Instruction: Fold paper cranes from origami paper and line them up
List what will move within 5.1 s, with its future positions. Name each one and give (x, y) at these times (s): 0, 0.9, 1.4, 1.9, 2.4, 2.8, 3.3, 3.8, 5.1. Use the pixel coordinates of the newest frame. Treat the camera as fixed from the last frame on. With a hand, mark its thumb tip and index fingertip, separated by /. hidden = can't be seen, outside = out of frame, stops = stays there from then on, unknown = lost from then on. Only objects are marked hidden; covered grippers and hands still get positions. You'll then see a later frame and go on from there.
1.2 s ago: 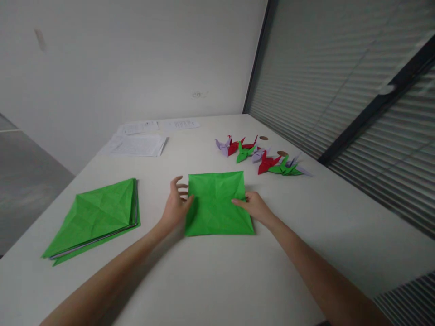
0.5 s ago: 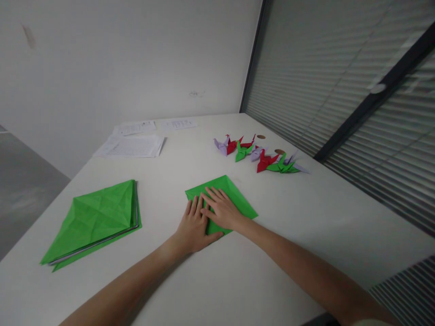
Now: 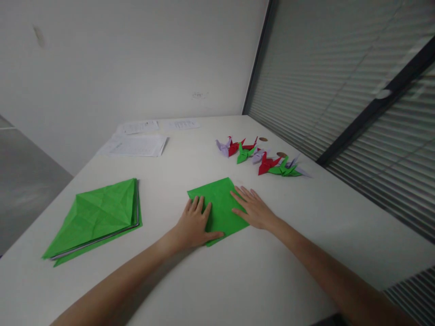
green origami paper sheet: (220, 207) (220, 207) (220, 207) (220, 207) (220, 207) (220, 207) (221, 208) (221, 181) (221, 199)
left hand: (223, 232)/(210, 204) (225, 213)/(219, 188) (208, 211)/(195, 187) (230, 232)/(222, 201) (230, 231)/(221, 200) (227, 228)/(225, 203) (193, 217)/(205, 209) (193, 189)/(193, 191) (200, 215)/(210, 207)
right hand: (233, 211)/(231, 192) (202, 194)/(203, 182) unknown

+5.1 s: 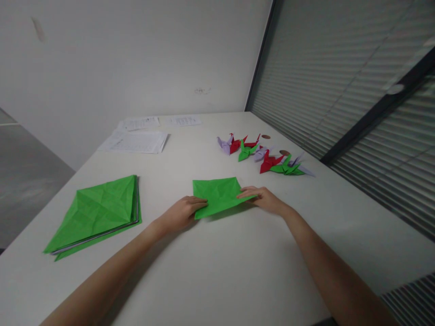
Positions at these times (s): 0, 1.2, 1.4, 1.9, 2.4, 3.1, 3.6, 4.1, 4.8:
green origami paper sheet: (221, 197) (230, 198) (231, 202) (232, 209) (232, 207) (230, 212) (230, 215) (234, 213) (221, 198)
left hand: (200, 212)/(210, 205) (223, 234)/(230, 222) (227, 245)/(233, 227) (231, 247)/(234, 225) (226, 237)/(227, 234) (226, 239)/(232, 220) (227, 243)/(232, 223) (221, 230)/(221, 202) (197, 187)/(197, 189)
right hand: (244, 201)/(239, 198) (256, 179)/(255, 181) (252, 181)/(251, 183) (249, 188)/(246, 183) (250, 188)/(249, 188) (241, 191)/(243, 190) (238, 196)/(239, 190) (242, 190)/(242, 179) (246, 183)/(245, 185)

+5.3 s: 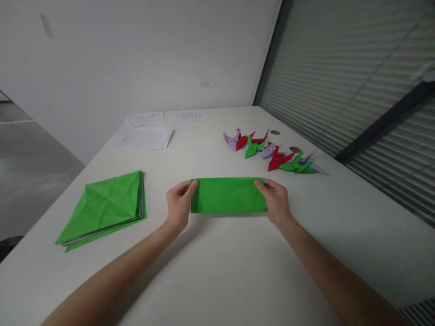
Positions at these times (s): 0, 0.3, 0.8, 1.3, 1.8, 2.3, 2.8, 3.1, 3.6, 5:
right hand: (253, 182)/(255, 184) (254, 181)/(256, 182) (256, 181)/(257, 183) (262, 177)/(261, 180) stops

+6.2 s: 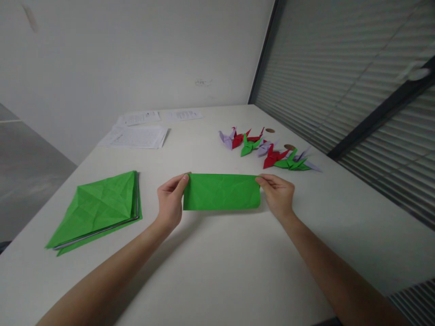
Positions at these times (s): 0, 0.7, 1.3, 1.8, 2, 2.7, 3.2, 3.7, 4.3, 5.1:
green origami paper sheet: (222, 192) (222, 192) (222, 192) (222, 193) (222, 194) (223, 203) stops
left hand: (189, 176)/(189, 175) (190, 177)/(189, 175) (189, 176)/(190, 176) (193, 179)/(192, 178) (193, 179)/(192, 179) (194, 193)/(195, 195) (194, 193)/(194, 196) (197, 193)/(201, 193) (203, 199)/(205, 198) (226, 216)/(210, 205)
right hand: (255, 177)/(256, 177) (256, 177)/(256, 177) (254, 177)/(255, 177) (251, 178)/(251, 180) (251, 178)/(250, 181) (244, 190)/(244, 194) (244, 190)/(246, 194) (243, 191)/(244, 189) (243, 189)/(244, 195) (232, 201)/(240, 199)

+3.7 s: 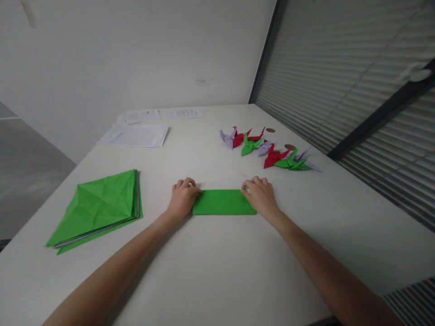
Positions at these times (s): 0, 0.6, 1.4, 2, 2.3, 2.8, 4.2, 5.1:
left hand: (197, 192)/(202, 193) (204, 198)/(205, 197) (227, 215)/(210, 204) (224, 203)/(215, 206) (232, 209)/(213, 205) (233, 209)/(212, 205) (223, 211)/(211, 199) (192, 215)/(200, 196)
right hand: (243, 190)/(244, 189) (243, 189)/(244, 194) (232, 200)/(241, 198) (234, 203)/(241, 197) (237, 206)/(241, 194) (245, 211)/(242, 194) (225, 226)/(224, 195) unknown

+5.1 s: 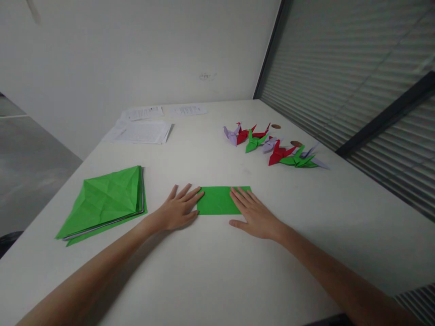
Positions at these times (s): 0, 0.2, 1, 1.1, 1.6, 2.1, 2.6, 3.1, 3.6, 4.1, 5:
left hand: (195, 212)/(204, 193) (196, 212)/(203, 193) (223, 208)/(225, 199) (229, 206)/(233, 193) (230, 209)/(229, 190) (231, 209)/(229, 189) (232, 210)/(229, 189) stops

